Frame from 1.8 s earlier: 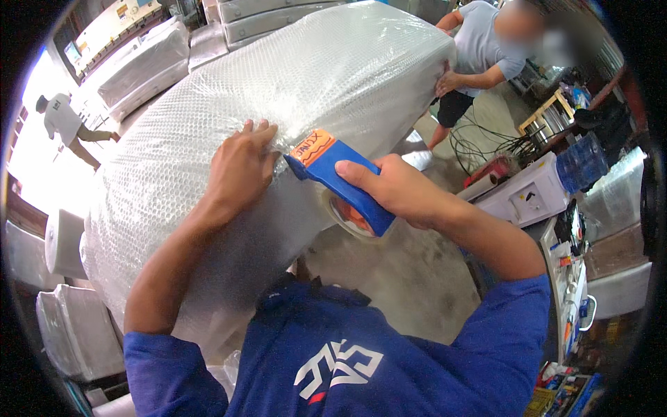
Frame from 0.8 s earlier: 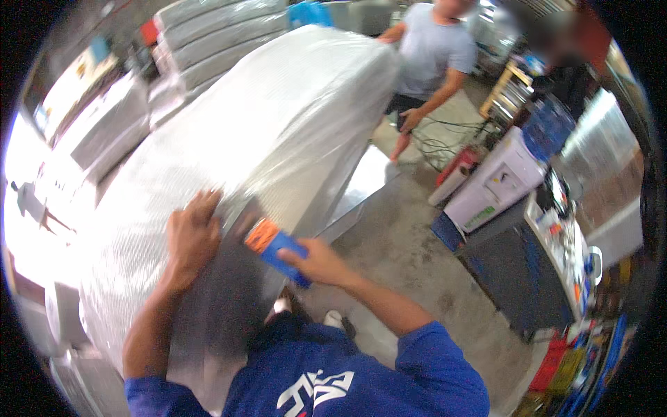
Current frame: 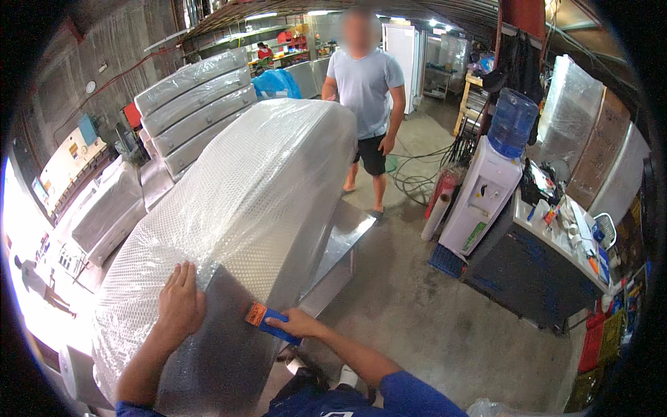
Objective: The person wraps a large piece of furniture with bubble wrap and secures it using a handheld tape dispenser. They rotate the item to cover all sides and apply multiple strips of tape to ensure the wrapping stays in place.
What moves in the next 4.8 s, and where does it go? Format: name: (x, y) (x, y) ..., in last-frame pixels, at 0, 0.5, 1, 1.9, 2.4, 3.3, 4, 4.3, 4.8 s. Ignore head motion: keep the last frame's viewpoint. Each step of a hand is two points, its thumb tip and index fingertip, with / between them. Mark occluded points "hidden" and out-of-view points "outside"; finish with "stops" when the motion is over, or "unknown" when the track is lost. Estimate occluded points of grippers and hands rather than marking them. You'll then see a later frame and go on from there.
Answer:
blue and orange tape dispenser: (273, 323) (280, 328) (311, 339) (283, 282) (126, 275) (188, 322) (234, 340) (236, 343) (238, 343)
left hand: (202, 293)/(193, 263) (233, 333)/(243, 302) (258, 344)/(260, 311) (142, 388)/(137, 378) (152, 396)/(149, 394) (151, 393)/(147, 396) (181, 392)/(153, 369) (198, 365)/(168, 348) (187, 345)/(172, 328)
right hand: (267, 322)/(283, 329) (276, 326)/(290, 334) (300, 342)/(317, 333) (290, 308)/(298, 243) (109, 269)/(124, 257) (177, 329)/(182, 300) (232, 347)/(247, 345) stops

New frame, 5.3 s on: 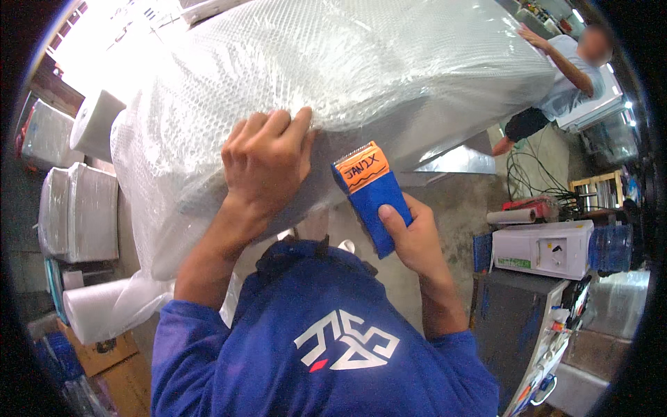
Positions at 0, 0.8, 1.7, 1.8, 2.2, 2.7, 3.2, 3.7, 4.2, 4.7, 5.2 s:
blue and orange tape dispenser: (375, 198) (347, 212) (353, 240) (349, 239) (351, 248) (378, 222) (382, 185) (206, 94) (252, 189) (264, 208) (258, 221)
left hand: (306, 133)/(309, 109) (328, 193)/(359, 161) (313, 204)/(337, 186) (318, 211)/(341, 194) (218, 232)/(213, 188) (171, 181)/(168, 162) (172, 201)/(172, 178) (182, 219)/(183, 197) (185, 216)/(183, 204) (190, 216)/(174, 220) (174, 190)/(165, 197)
right hand: (376, 204)/(374, 209) (346, 207)/(346, 222) (345, 237)/(364, 234) (345, 236)/(362, 239) (352, 243)/(353, 259) (385, 219)/(378, 225) (390, 184)/(382, 193) (191, 75)/(211, 94) (224, 157)/(274, 204) (230, 181)/(284, 222) (233, 200)/(280, 250)

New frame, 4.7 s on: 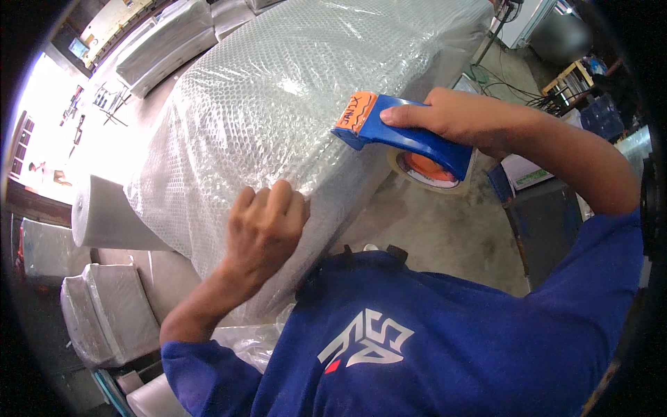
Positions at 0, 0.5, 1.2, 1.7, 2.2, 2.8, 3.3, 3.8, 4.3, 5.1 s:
blue and orange tape dispenser: (406, 138) (410, 147) (375, 199) (385, 215) (422, 212) (484, 98) (515, 38) outside outside (497, 21)
left hand: (301, 204)/(288, 213) (276, 182)/(267, 193) (277, 191)/(266, 201) (358, 227)/(365, 187) (372, 248)/(371, 215) (463, 10)/(453, 1) (463, 13)/(460, 11) outside outside (458, 12)/(457, 9)
right hand: (382, 117)/(413, 154) (396, 127)/(425, 173) (376, 200)/(383, 212) (377, 213)/(394, 218) (425, 207)/(426, 218) (489, 100)/(484, 106) (517, 43)/(519, 43) outside outside (500, 19)/(502, 31)

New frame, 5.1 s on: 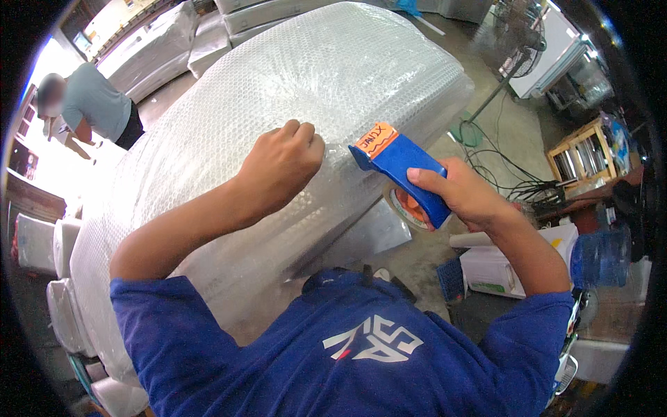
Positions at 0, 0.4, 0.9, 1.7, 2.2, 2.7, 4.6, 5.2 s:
blue and orange tape dispenser: (402, 174) (408, 171) (413, 170) (418, 171) (404, 189) (369, 197) (400, 37) (433, 85)
left hand: (306, 155)/(310, 142) (305, 147)/(306, 143) (331, 153)/(324, 143) (337, 157)/(321, 160) (325, 141)/(308, 148) (321, 151)/(312, 153) (334, 10)/(335, 10) (346, 41)/(344, 25)
right hand: (408, 173)/(410, 197) (413, 165)/(420, 195) (421, 166)/(428, 194) (423, 170)/(425, 197) (416, 200)/(410, 209) (374, 205)/(374, 218) (397, 18)/(404, 44) (416, 68)/(435, 90)

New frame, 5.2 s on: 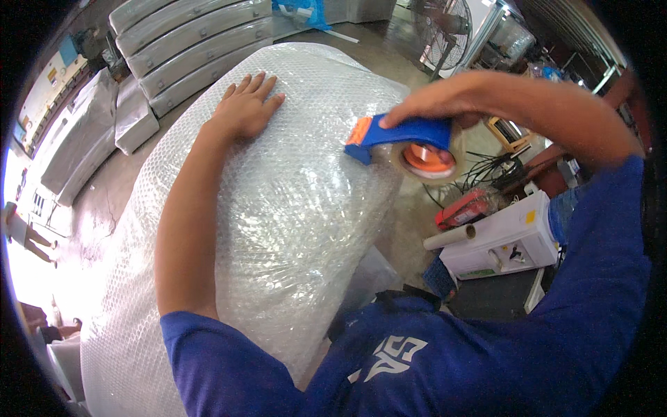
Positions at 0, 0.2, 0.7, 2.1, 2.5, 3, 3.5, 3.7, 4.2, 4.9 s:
blue and orange tape dispenser: (404, 142) (431, 164) (436, 179) (440, 180) (446, 191) (439, 200) (437, 206) (441, 215) (417, 234) (387, 238)
left hand: (279, 98)/(270, 76) (273, 101)/(269, 80) (407, 145)/(397, 164) (359, 250)/(361, 221) (363, 235)/(358, 211) (372, 209)/(444, 143) (368, 205)/(425, 139) (373, 200)/(420, 155) (379, 194)/(396, 171) (363, 227)/(375, 193)
right hand: (381, 126)/(406, 146) (422, 146)/(436, 176) (442, 176)/(459, 200) (446, 177)/(458, 204) (459, 184)/(461, 215) (453, 196)/(454, 223) (458, 211)/(451, 220) (461, 220)/(451, 221) (435, 239)/(425, 238) (390, 235)/(391, 244)

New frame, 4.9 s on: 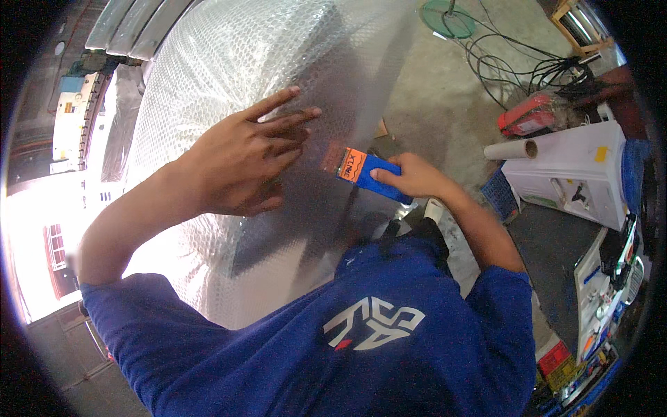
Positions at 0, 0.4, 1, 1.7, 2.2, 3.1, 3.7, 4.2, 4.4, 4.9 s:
blue and orange tape dispenser: (373, 175) (406, 182) (480, 148) (389, 65) (382, 35) (423, 77) (419, 100) (408, 109) (398, 110) (370, 104)
left hand: (276, 197)/(295, 148) (296, 198)/(312, 149) (386, 64)/(366, 29) (339, 30)/(349, 24) outside (327, 89)/(378, 2) (316, 54)/(330, 39) (316, 72)/(359, 43) (314, 76)/(351, 44) (292, 95)/(331, 64)
right hand: (369, 175)/(386, 178) (398, 186)/(420, 177) (486, 163)/(483, 152) (422, 96)/(408, 61) (390, 31)/(396, 50) (437, 81)/(437, 95) (440, 108)/(434, 110) (429, 122)/(415, 105) (416, 123)/(402, 104) (383, 107)/(381, 106)

